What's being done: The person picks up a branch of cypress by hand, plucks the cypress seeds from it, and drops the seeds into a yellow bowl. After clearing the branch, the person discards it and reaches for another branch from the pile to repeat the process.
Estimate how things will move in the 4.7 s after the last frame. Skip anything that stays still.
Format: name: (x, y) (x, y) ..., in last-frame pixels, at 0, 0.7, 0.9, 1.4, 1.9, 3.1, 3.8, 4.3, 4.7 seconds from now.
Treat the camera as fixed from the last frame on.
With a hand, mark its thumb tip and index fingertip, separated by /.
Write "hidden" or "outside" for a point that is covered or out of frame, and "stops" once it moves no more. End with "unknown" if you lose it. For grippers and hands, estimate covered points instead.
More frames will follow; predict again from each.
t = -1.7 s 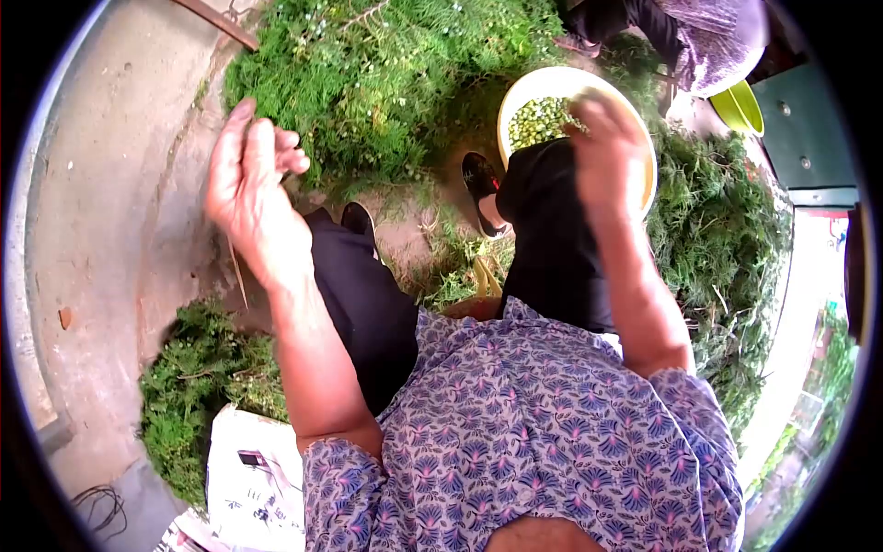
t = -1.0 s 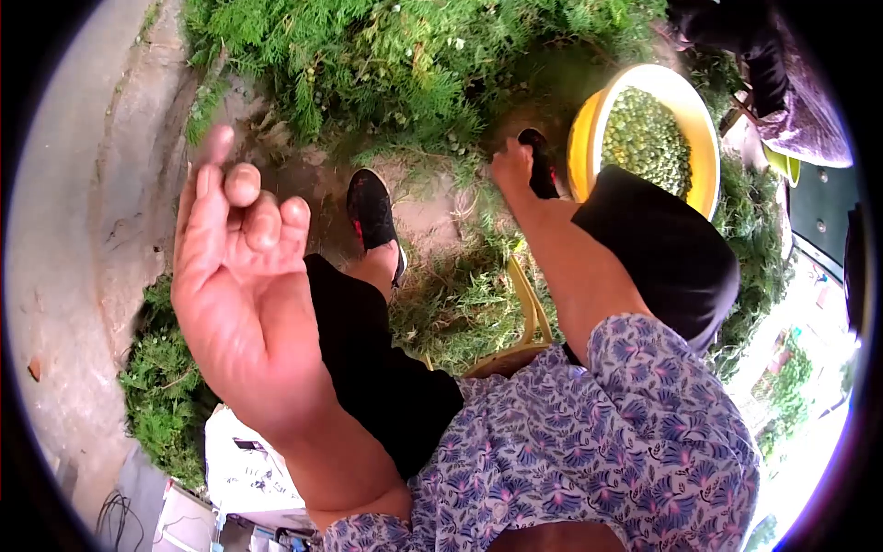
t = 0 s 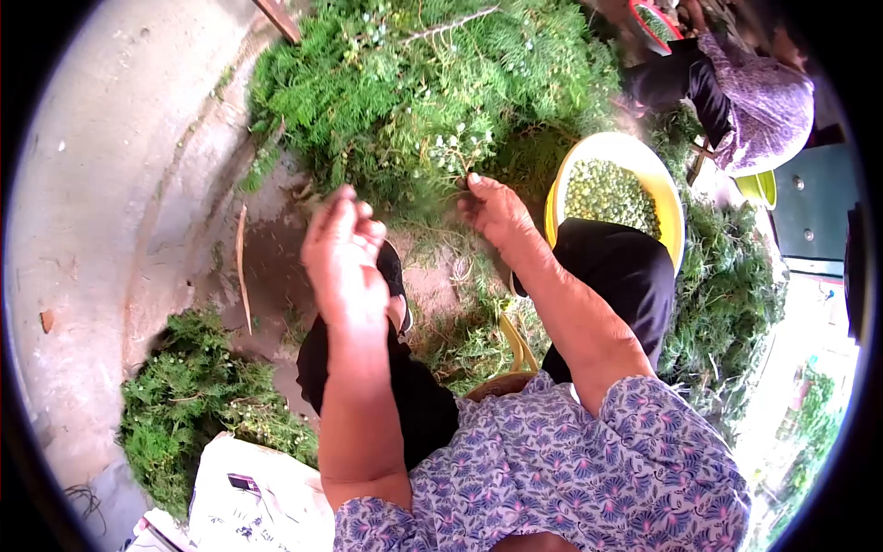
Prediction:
cypress branch with seeds: (446, 155) (479, 321) (478, 374) (509, 388) (516, 365) (499, 366) (503, 362) (517, 372) (552, 359)
left hand: (345, 199)/(347, 191) (494, 349)/(503, 336) (502, 385)/(495, 363) (527, 405)/(521, 388) (508, 393)/(515, 389) (502, 373)/(511, 380) (515, 376)/(503, 371) (534, 384)/(521, 372) (554, 384)/(539, 371)
right hand: (471, 174)/(466, 181) (497, 374)/(482, 385) (532, 389)/(521, 385) (573, 380)/(576, 362) (627, 283)/(615, 278) (549, 366)/(547, 340) (611, 349)/(601, 337) (566, 364)/(562, 346) (652, 271)/(644, 263)

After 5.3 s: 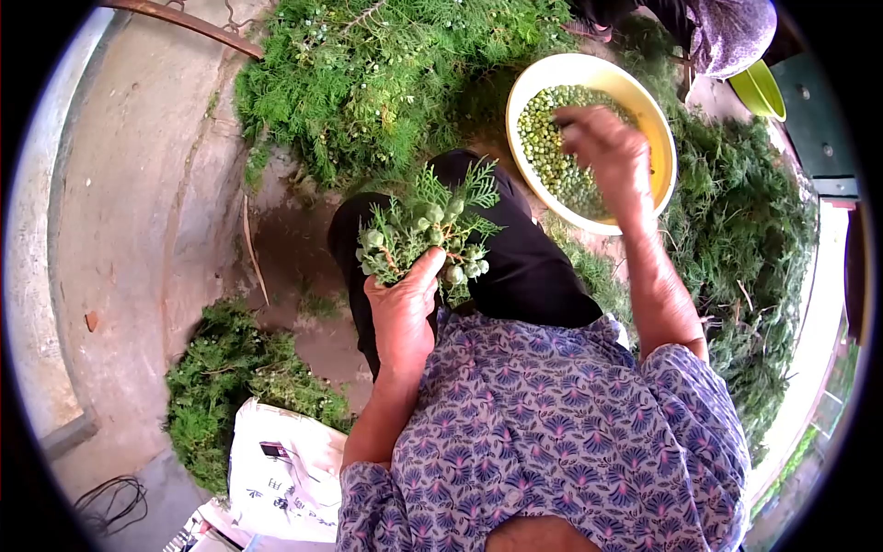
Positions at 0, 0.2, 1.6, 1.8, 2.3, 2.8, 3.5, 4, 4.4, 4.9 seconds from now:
cypress branch with seeds: (428, 230) (410, 242) (404, 238) (406, 239) (404, 236) (410, 242) (403, 246) (408, 247) (403, 242) (400, 234)
left hand: (436, 254)/(422, 245) (440, 254)/(427, 238) (433, 251)/(419, 237) (434, 249)/(422, 237) (417, 252)/(403, 254) (423, 262)/(409, 251) (413, 265)/(400, 259) (421, 267)/(408, 258) (415, 264)/(405, 257) (405, 260)/(397, 259)
right hand: (565, 138)/(557, 127) (446, 241)/(427, 211) (450, 188)/(440, 203) (451, 182)/(440, 198) (509, 144)/(496, 141) (461, 175)/(454, 180) (509, 130)/(502, 124) (473, 156)/(473, 160) (437, 224)/(424, 205) (504, 139)/(499, 132)

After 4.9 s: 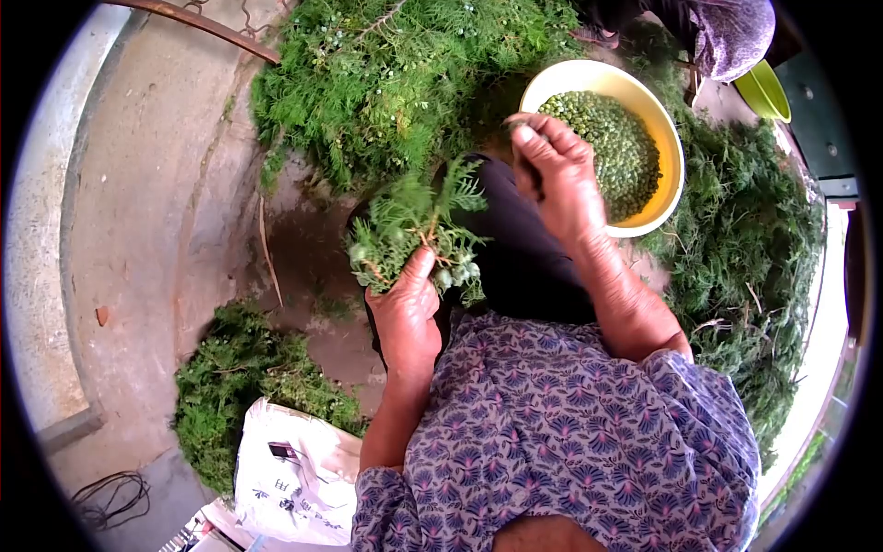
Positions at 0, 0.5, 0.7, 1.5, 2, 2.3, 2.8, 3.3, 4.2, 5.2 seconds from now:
cypress branch with seeds: (418, 229) (406, 217) (418, 219) (420, 226) (401, 222) (406, 219) (406, 216) (436, 196) (401, 203) (408, 207)
left hand: (423, 254)/(415, 253) (418, 240)/(409, 235) (432, 244)/(415, 234) (434, 247)/(428, 241) (396, 231)/(403, 258) (417, 232)/(422, 254) (408, 234)/(415, 254) (417, 217)/(442, 222) (404, 217)/(420, 225) (414, 225)/(424, 238)
right hand: (517, 138)/(512, 132) (457, 246)/(451, 219) (468, 213)/(471, 209) (455, 225)/(452, 232) (467, 252)/(462, 222) (459, 253)/(447, 228) (588, 134)/(593, 125) (588, 155)/(581, 140) (493, 233)/(487, 214) (459, 248)/(458, 233)

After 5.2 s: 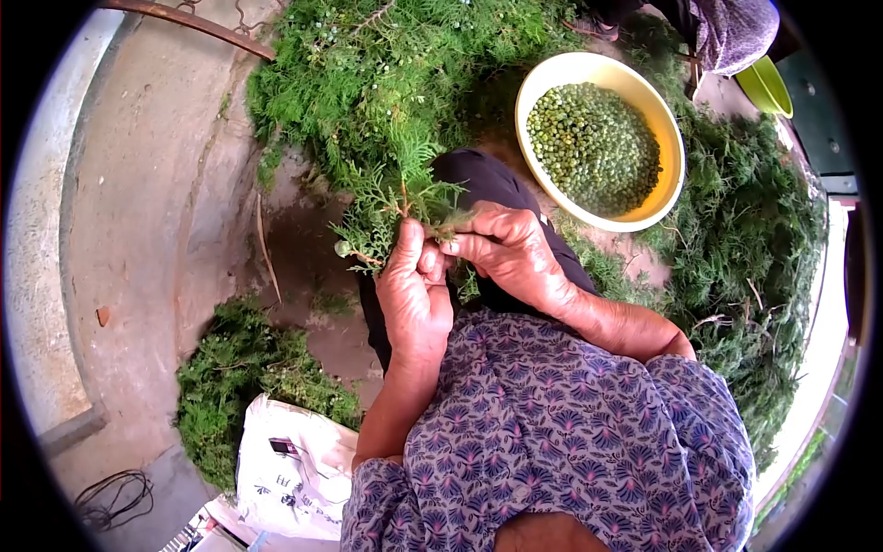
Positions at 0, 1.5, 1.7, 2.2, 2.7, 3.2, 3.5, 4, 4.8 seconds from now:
cypress branch with seeds: (399, 204) (405, 192) (415, 201) (395, 206) (389, 206) (387, 211) (390, 215) (413, 204) (424, 216)
left hand: (405, 222)/(415, 235) (386, 218)/(417, 236) (406, 223)/(434, 242) (373, 227)/(401, 248) (366, 232)/(394, 246) (377, 232)/(405, 255) (375, 240)/(403, 263) (398, 227)/(423, 247) (419, 232)/(419, 231)
right hand: (450, 246)/(449, 230) (481, 219)/(477, 199) (489, 199)/(483, 203) (480, 237)/(478, 217) (486, 231)/(477, 216) (462, 231)/(460, 216) (546, 154)/(537, 157) (459, 245)/(452, 234) (555, 147)/(549, 131)

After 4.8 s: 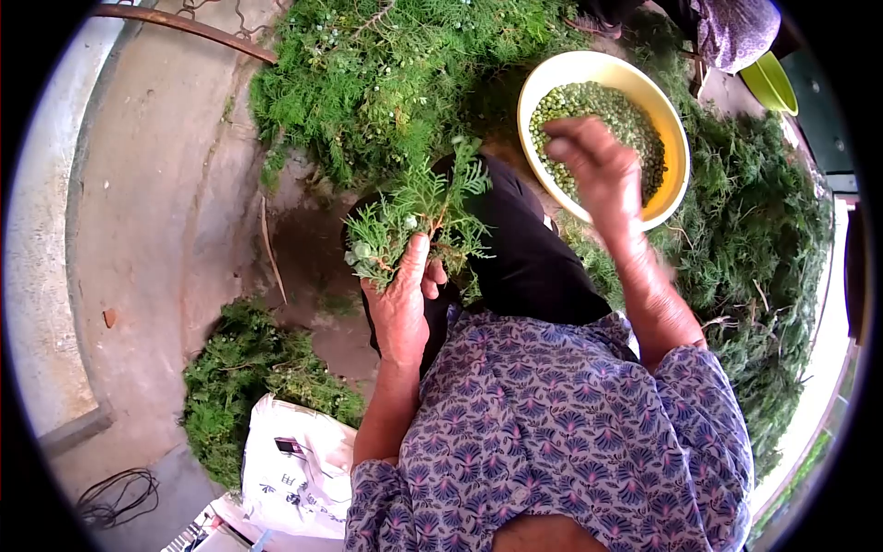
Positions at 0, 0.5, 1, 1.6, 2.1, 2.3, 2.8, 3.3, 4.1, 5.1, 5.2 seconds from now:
cypress branch with seeds: (421, 221) (419, 254) (425, 281) (441, 288) (439, 290) (439, 294) (438, 299) (446, 292) (438, 268) (454, 287) (451, 291)
left hand: (416, 237)/(417, 236) (436, 248)/(424, 247) (431, 266)/(424, 259) (423, 264)/(414, 243) (413, 253)/(404, 246) (422, 254)/(410, 246) (415, 259)/(410, 251) (431, 258)/(423, 244) (442, 252)/(439, 248) (435, 250)/(438, 251) (428, 255)/(430, 257)
right hand: (552, 150)/(546, 134) (439, 249)/(436, 227) (428, 264)/(425, 243) (428, 255)/(412, 240) (432, 231)/(422, 216) (417, 257)/(415, 236) (443, 247)/(425, 224) (501, 188)/(491, 171) (442, 234)/(442, 215) (479, 185)/(476, 182) (503, 156)/(502, 149)

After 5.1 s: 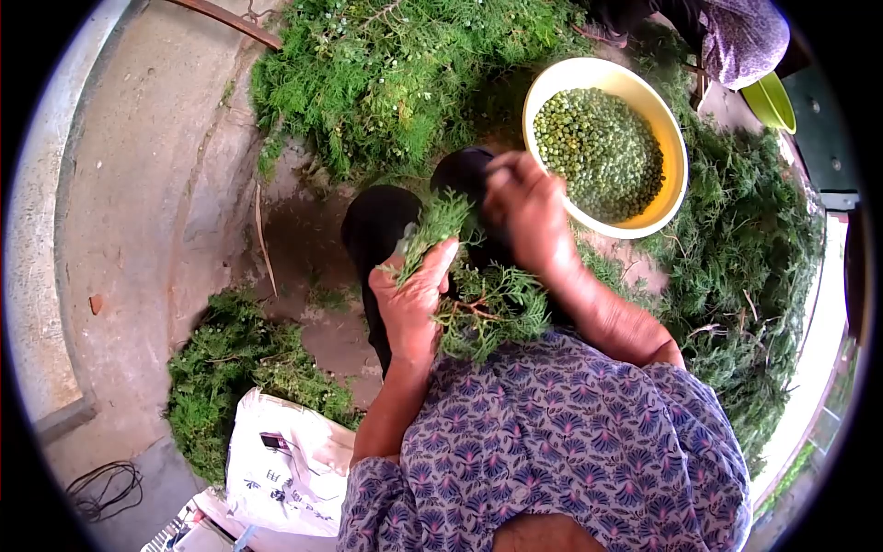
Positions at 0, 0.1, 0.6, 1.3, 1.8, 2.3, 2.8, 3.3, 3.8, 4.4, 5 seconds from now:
cypress branch with seeds: (466, 283) (462, 287) (465, 293) (457, 292) (480, 268) (466, 274) (465, 286) (469, 281) (464, 275) (410, 209) (443, 204)
left hand: (449, 245)/(451, 246) (441, 249)/(443, 252) (451, 250)/(452, 250) (430, 245)/(434, 243) (465, 254)/(461, 244) (445, 251)/(447, 245) (453, 260)/(452, 250) (460, 249)/(446, 221) (451, 252)/(434, 214) (324, 213)/(341, 218) (519, 294)/(510, 275)
right hand: (495, 181)/(492, 178) (520, 155)/(518, 147) (447, 243)/(442, 229) (501, 188)/(489, 185) (558, 178)/(552, 153) (482, 234)/(474, 218) (452, 247)/(446, 233) (473, 241)/(462, 227) (500, 179)/(496, 193) (624, 145)/(618, 132) (484, 215)/(479, 221)

